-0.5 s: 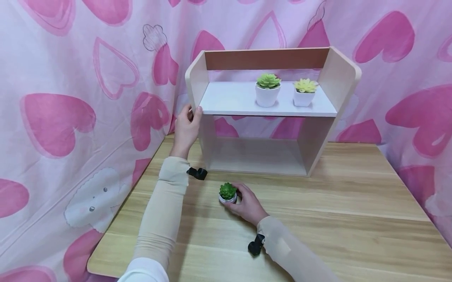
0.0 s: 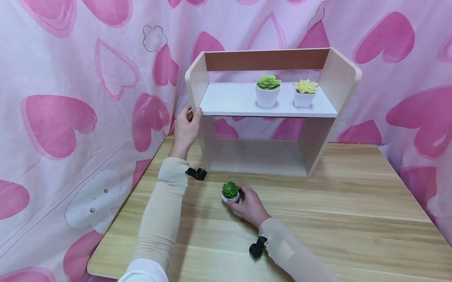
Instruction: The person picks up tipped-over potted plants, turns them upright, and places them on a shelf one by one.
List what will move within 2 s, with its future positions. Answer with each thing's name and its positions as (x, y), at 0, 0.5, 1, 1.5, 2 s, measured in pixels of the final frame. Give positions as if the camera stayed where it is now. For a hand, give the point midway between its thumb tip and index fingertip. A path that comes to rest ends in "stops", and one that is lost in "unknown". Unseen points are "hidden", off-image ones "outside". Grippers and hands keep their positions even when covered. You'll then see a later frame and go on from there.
dark green succulent in round white pot: (230, 193) (237, 178) (241, 152) (241, 118) (235, 102)
right hand: (231, 194) (237, 180) (241, 153) (242, 118) (236, 101)

